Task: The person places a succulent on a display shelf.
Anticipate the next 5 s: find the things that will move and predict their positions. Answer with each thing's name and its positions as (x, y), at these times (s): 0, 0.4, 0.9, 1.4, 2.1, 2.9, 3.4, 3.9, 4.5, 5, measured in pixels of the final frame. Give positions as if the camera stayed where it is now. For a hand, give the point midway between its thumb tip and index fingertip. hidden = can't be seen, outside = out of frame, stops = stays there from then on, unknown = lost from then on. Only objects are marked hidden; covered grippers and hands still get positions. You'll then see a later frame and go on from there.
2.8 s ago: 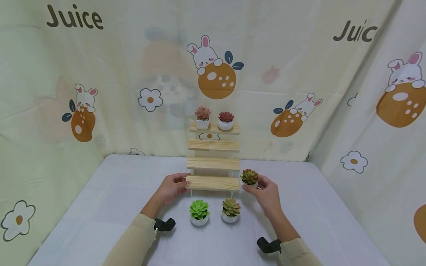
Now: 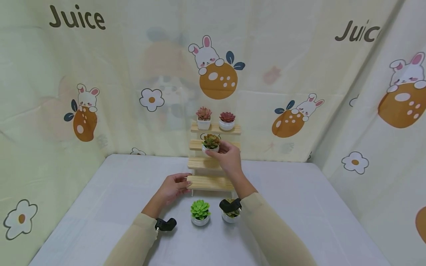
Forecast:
dark green-brown succulent in white pot: (211, 145) (207, 140) (206, 138) stops
right hand: (217, 144) (213, 141) (213, 139) (213, 139) (213, 138) (223, 145) (231, 154) (238, 167) (241, 183) (240, 199)

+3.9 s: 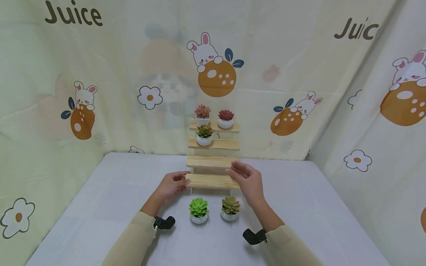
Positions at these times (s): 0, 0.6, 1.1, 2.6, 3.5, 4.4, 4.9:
right hand: (236, 166) (239, 182) (239, 197) (234, 207) stops

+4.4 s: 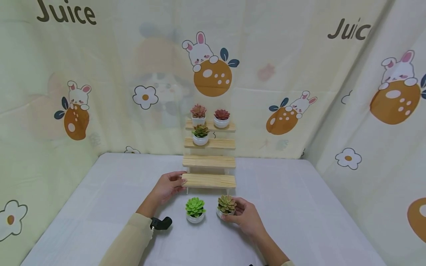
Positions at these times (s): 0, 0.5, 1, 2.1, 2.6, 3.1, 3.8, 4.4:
olive-green succulent in white pot: (226, 208) (227, 206) (225, 203) (222, 193) (221, 184) (221, 173) (221, 158) (222, 148)
right hand: (230, 205) (231, 204) (230, 201) (227, 191) (227, 182) (228, 173) (227, 157) (228, 148)

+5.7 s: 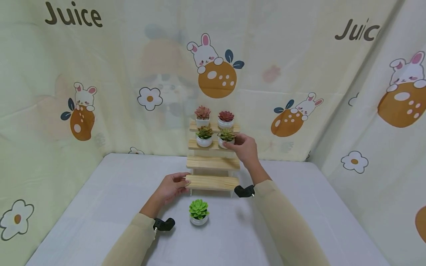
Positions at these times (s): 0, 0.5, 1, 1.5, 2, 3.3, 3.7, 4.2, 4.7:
bright green succulent in white pot: (198, 212) (198, 212) (198, 212) (198, 212) (198, 212) (199, 213) (199, 212) (199, 209) (200, 202)
right hand: (232, 140) (232, 139) (236, 143) (232, 170) (222, 195) (205, 210) (204, 210) (204, 208) (206, 201)

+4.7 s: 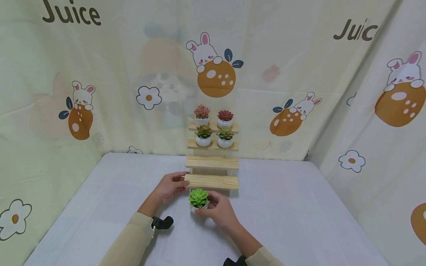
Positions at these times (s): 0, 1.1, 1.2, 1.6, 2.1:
bright green succulent in white pot: (199, 201) (199, 181) (200, 178) (200, 168) (201, 160)
right hand: (205, 200) (206, 179) (206, 176) (206, 167) (207, 159)

